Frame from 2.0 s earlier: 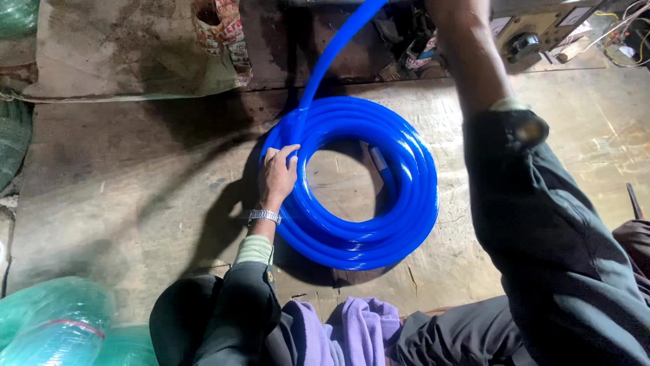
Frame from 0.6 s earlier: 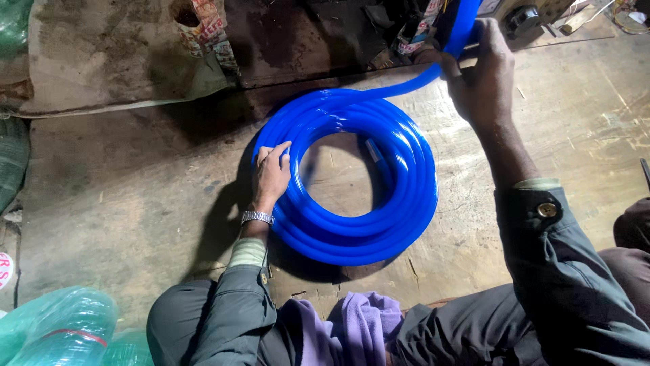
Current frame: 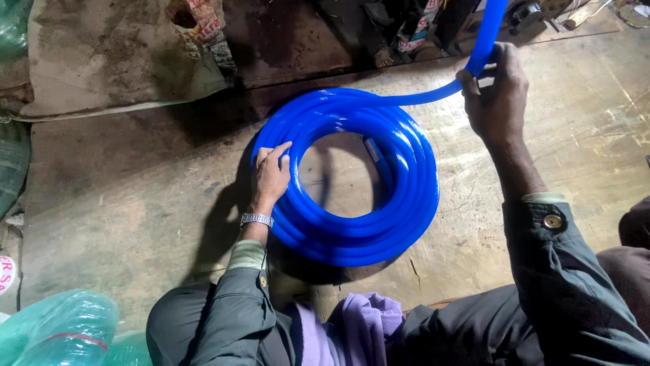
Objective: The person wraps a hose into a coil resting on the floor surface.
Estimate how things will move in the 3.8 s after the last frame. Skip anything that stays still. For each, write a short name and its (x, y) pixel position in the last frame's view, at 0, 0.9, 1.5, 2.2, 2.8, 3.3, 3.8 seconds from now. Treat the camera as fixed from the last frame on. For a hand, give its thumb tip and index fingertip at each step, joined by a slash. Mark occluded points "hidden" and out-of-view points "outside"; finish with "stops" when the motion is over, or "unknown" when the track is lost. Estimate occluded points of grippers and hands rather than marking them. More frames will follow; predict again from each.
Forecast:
left hand: (286, 157)/(290, 142) (287, 158)/(292, 144) (281, 158)/(289, 142) (284, 158)/(288, 143) (287, 160)/(289, 145) (283, 159)/(285, 144) (278, 150)/(278, 136)
right hand: (462, 73)/(476, 58) (452, 102)/(460, 91) (445, 123)/(449, 116) (438, 143)/(446, 136) (432, 156)/(447, 153) (423, 167)/(442, 163) (429, 177)/(434, 162)

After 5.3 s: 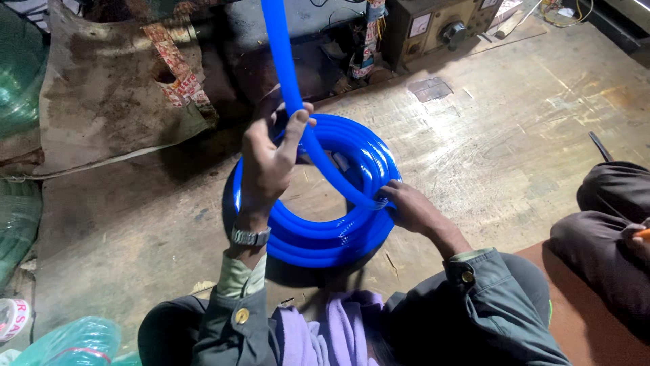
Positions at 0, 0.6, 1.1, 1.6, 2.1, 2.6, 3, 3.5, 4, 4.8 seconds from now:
blue hose: (323, 132) (314, 130) (305, 127) (309, 127) (307, 127) (305, 128) (304, 129) (305, 129) (300, 131) (296, 133)
left hand: (309, 113)/(306, 101) (257, 164)/(274, 148) (244, 176)/(271, 167) (267, 183)/(278, 185) (278, 183)/(275, 198) (290, 185)/(278, 206) (296, 188)/(286, 212) (278, 181)/(274, 198) (252, 170)/(248, 163) (246, 185)/(239, 186)
right hand: (385, 210)/(378, 197) (379, 188)/(388, 179) (367, 188)/(389, 176) (373, 191)/(390, 177) (372, 195)/(383, 178) (371, 200)/(382, 178) (374, 205)/(381, 178) (374, 202)/(381, 182) (347, 242)/(342, 232) (340, 244)/(342, 232)

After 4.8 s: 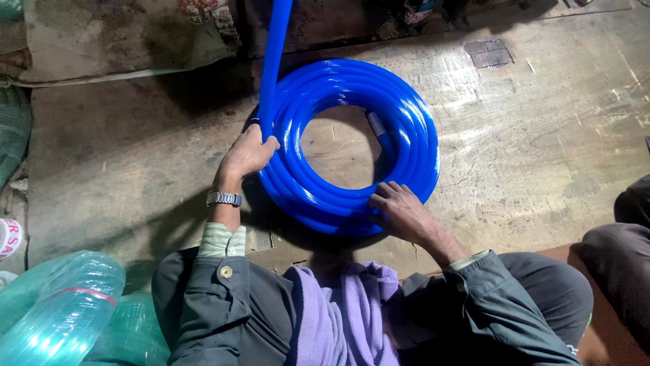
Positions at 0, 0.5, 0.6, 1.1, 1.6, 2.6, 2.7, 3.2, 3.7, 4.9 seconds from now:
left hand: (279, 140)/(268, 138) (276, 137)/(253, 120) (276, 138)/(254, 122) (277, 139)/(259, 120) (280, 140)/(264, 122) (279, 138)/(275, 116) (279, 137)/(278, 116) (279, 138)/(282, 123) stops
right hand: (370, 220)/(374, 208) (342, 224)/(341, 214) (339, 232)/(343, 215) (339, 222)/(333, 215) (342, 221)/(333, 215) (330, 114)/(336, 81) (341, 32)/(338, 9) outside unknown

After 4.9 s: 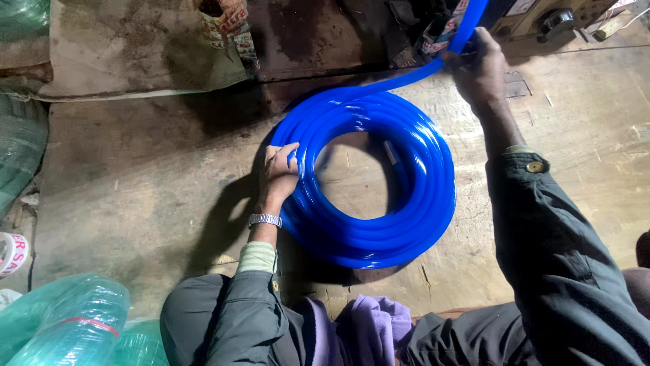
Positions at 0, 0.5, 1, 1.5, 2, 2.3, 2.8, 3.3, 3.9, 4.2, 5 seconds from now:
left hand: (291, 161)/(297, 144) (291, 162)/(298, 145) (290, 160)/(297, 143) (293, 161)/(298, 143) (294, 161)/(300, 143) (294, 162)/(299, 143) (294, 161)/(299, 142) (282, 158)/(289, 143) (290, 162)/(288, 148) (300, 181)/(289, 151) (292, 190)/(282, 163)
right hand: (444, 56)/(454, 46) (456, 64)/(458, 57) (444, 80)/(447, 65) (441, 96)/(451, 81) (444, 98)/(455, 87) (458, 97)/(467, 85) (452, 119)/(461, 106) (451, 126)/(460, 121) (466, 130)/(477, 122) (479, 142)/(491, 124) (457, 189)/(473, 183)

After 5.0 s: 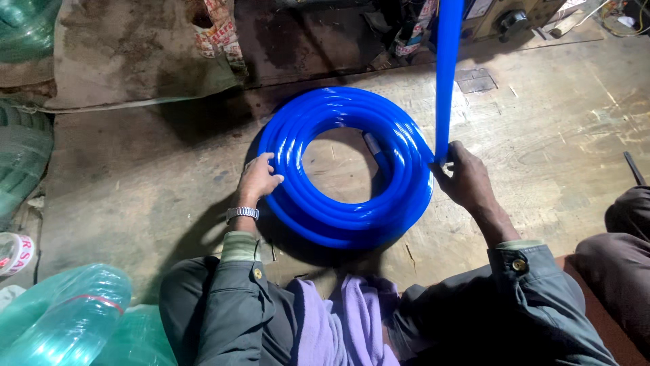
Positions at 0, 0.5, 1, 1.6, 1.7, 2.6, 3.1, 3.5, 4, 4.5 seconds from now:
blue hose: (343, 108) (345, 110) (346, 110) (362, 112) (380, 117) (364, 109) (358, 109) (355, 108) stops
left hand: (283, 181)/(273, 157) (295, 187)/(279, 162) (297, 190)/(280, 163) (373, 91)/(365, 65) (396, 85)/(377, 48) (350, 168)/(359, 146) (348, 176)/(361, 156) (349, 182)/(362, 166) (337, 184)/(350, 175) (331, 196)/(347, 197)
right hand: (429, 165)/(442, 158) (430, 174)/(439, 161) (423, 194)/(427, 177) (411, 201)/(408, 187) (407, 200)/(406, 183) (416, 176)/(432, 176) (418, 179)/(428, 173) (418, 180)/(429, 172) (413, 188)/(425, 171) (412, 195)/(425, 174)

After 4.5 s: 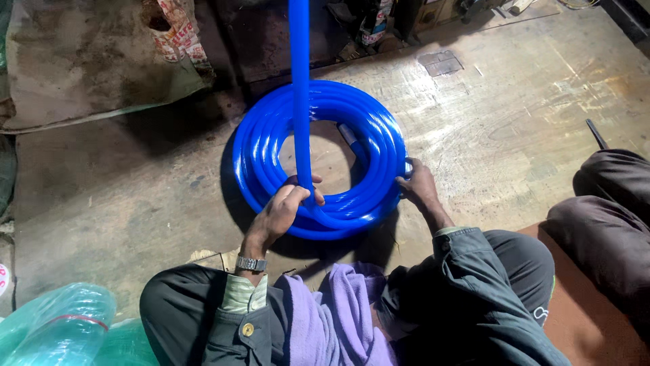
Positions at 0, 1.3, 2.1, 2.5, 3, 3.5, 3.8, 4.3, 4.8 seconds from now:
blue hose: (319, 103) (317, 104) (314, 100) (307, 100) (308, 102) (304, 104) (303, 104) (297, 105) (295, 106)
left hand: (305, 190)/(322, 190) (285, 198)/(275, 181) (238, 159)/(237, 151) (243, 162)/(241, 158) (241, 160)/(227, 153) (246, 160)/(222, 140) (250, 158)/(227, 138) (252, 159)/(235, 140) (253, 158)/(235, 138)
right hand: (390, 181)/(400, 160) (377, 198)/(407, 179) (355, 229)/(349, 219) (351, 229)/(344, 219) (346, 227)/(347, 221) (327, 233)/(320, 231) (325, 237)/(318, 233) (308, 234)/(304, 231) (303, 232)/(302, 231)

